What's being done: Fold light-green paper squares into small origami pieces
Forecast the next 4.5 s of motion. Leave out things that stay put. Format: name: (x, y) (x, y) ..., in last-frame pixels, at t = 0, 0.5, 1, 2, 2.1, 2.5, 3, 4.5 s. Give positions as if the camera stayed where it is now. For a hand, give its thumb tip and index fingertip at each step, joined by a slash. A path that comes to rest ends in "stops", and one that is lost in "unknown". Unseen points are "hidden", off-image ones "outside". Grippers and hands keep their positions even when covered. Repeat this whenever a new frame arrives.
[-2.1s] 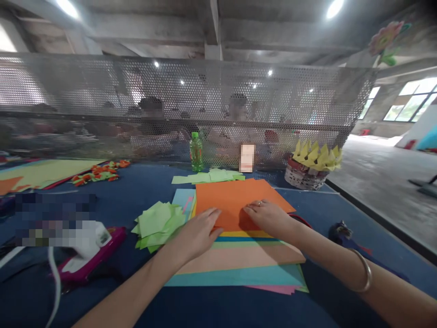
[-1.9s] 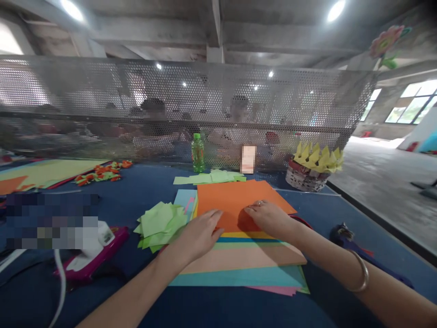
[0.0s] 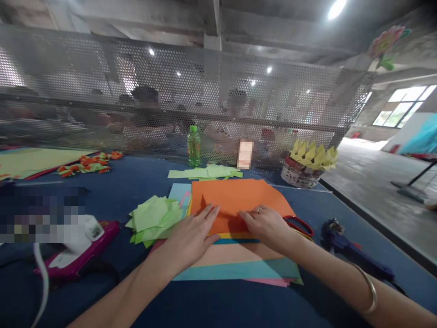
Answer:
orange paper sheet: (241, 207) (237, 210) (239, 212) (247, 223) (246, 222) (244, 222) (244, 225) (248, 220)
red and yellow scissors: (294, 226) (294, 226) (283, 223) (266, 199) (266, 199) (265, 199) (265, 200) (284, 204)
left hand: (217, 234)/(219, 208) (221, 244)/(224, 216) (222, 248)/(224, 220) (225, 260)/(237, 235) (225, 259)/(236, 236) (225, 261)/(236, 237) (226, 267)/(235, 236) (216, 214)/(217, 207)
right hand: (251, 221)/(241, 215) (251, 229)/(244, 222) (299, 231)/(291, 225) (271, 201)/(267, 195) (258, 203)/(253, 195) (243, 193)/(239, 185) (271, 203)/(271, 202) (291, 208)/(286, 199)

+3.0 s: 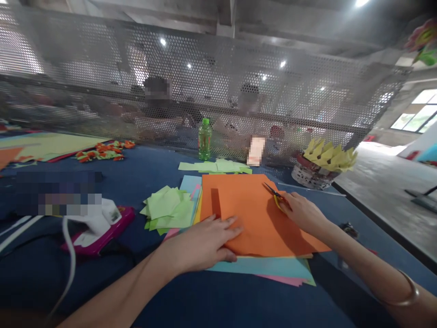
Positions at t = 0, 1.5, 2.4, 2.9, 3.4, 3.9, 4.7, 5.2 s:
orange paper sheet: (258, 221) (272, 218) (262, 219) stops
red and yellow scissors: (278, 198) (296, 203) (294, 204) (296, 205) (297, 204) (304, 208) stops
light-green paper square: hidden hidden hidden hidden hidden (177, 205) (241, 221) (239, 220)
left hand: (237, 260)/(246, 231) (230, 208)/(229, 202) (225, 223)/(225, 209) (216, 206)/(216, 200) (203, 196)/(201, 201) (176, 190)/(174, 196) (233, 224)/(230, 232) (234, 225)/(232, 233)
right hand: (282, 202)/(281, 201) (302, 208)/(297, 199) (299, 209)/(294, 199) (304, 211)/(299, 202) (296, 206)/(294, 197) (276, 224)/(266, 216) (269, 233)/(254, 219) (265, 234)/(248, 229)

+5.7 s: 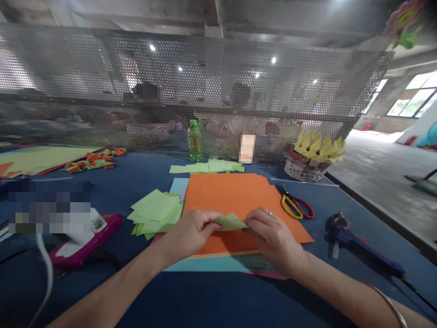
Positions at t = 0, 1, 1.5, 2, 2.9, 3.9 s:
light-green paper square: (231, 221) (238, 214) (237, 216) (236, 216) (232, 221) (223, 237)
left hand: (221, 224)/(226, 231) (178, 219)/(175, 196) (181, 218)/(171, 187) unknown
right hand: (248, 224)/(244, 233) (253, 224)/(242, 224) (253, 226)/(243, 228) (253, 226)/(242, 227) (250, 233)/(237, 227) (248, 237)/(232, 239)

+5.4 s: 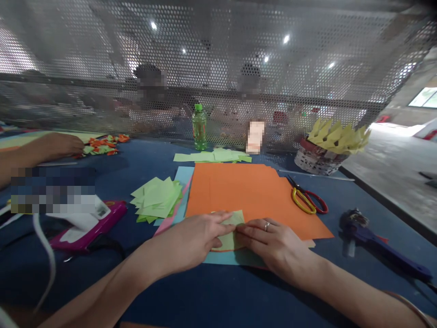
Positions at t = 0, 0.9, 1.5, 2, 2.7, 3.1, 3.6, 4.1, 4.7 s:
red and yellow scissors: (304, 196) (304, 196) (304, 196) (304, 196) (304, 196) (304, 196) (297, 198) (301, 193) (251, 220)
left hand: (216, 243)/(242, 231) (215, 244)/(241, 226) (220, 246)/(244, 236) (216, 246)/(246, 235) (220, 246)/(243, 241) (226, 239)/(247, 234) (213, 237)/(244, 228) (216, 237)/(245, 229) (221, 237)/(247, 237)
right hand: (249, 248)/(239, 242) (250, 249)/(238, 241) (259, 241)/(248, 245) (259, 240)/(247, 245) (249, 232)/(238, 225) (248, 233)/(238, 219) (285, 197)/(282, 196) (303, 196)/(305, 189) (248, 226)/(246, 215)

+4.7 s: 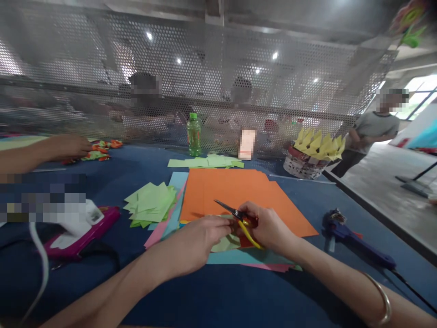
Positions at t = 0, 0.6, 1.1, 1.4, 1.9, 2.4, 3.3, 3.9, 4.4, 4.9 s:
orange paper sheet: (251, 210) (251, 210) (253, 210) (253, 211) (257, 210) (257, 208) (259, 204) (236, 185) (226, 186) (229, 189)
red and yellow scissors: (242, 221) (242, 226) (243, 227) (243, 227) (243, 226) (243, 225) (246, 226) (270, 222) (269, 225) (272, 217)
light-green paper square: (224, 235) (222, 231) (222, 231) (222, 230) (224, 230) (224, 230) (224, 233) (212, 206) (209, 200) (220, 210)
left hand: (214, 238)/(239, 237) (207, 206)/(202, 200) (204, 194)/(203, 188) (215, 199)/(210, 194) (218, 196)/(227, 202) (229, 230)/(229, 215) (230, 220)/(229, 218) (224, 194)/(220, 191) (218, 186)/(214, 183) (228, 195)/(224, 190)
right hand: (240, 227)/(238, 217) (244, 232)/(239, 220) (243, 232)/(238, 220) (243, 232)/(238, 220) (240, 232)/(239, 220) (242, 231)/(239, 219) (242, 234)/(239, 220) (251, 213)/(247, 220) (249, 218)/(251, 228) (240, 216)/(256, 212)

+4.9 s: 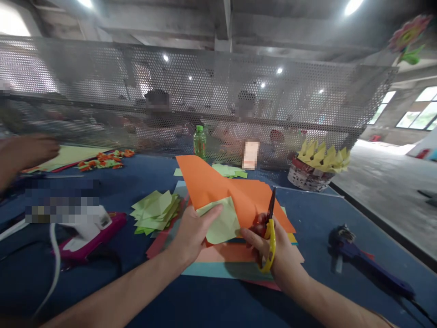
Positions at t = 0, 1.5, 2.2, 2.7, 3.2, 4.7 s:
orange paper sheet: (229, 200) (237, 202) (240, 206) (250, 215) stops
red and yellow scissors: (269, 230) (272, 229) (277, 220) (263, 223) stops
light-green paper square: (221, 220) (226, 220) (229, 227) (233, 238) (234, 240) (234, 242)
left hand: (228, 206)/(224, 200) (233, 232)/(238, 216) (230, 247)/(241, 222) (227, 260)/(244, 236) (229, 261)/(243, 240) unknown
right hand: (239, 228)/(256, 225) (244, 227)/(261, 222) (251, 221)/(268, 215) (243, 225)/(255, 222) (244, 226)/(255, 224) (242, 227)/(254, 221)

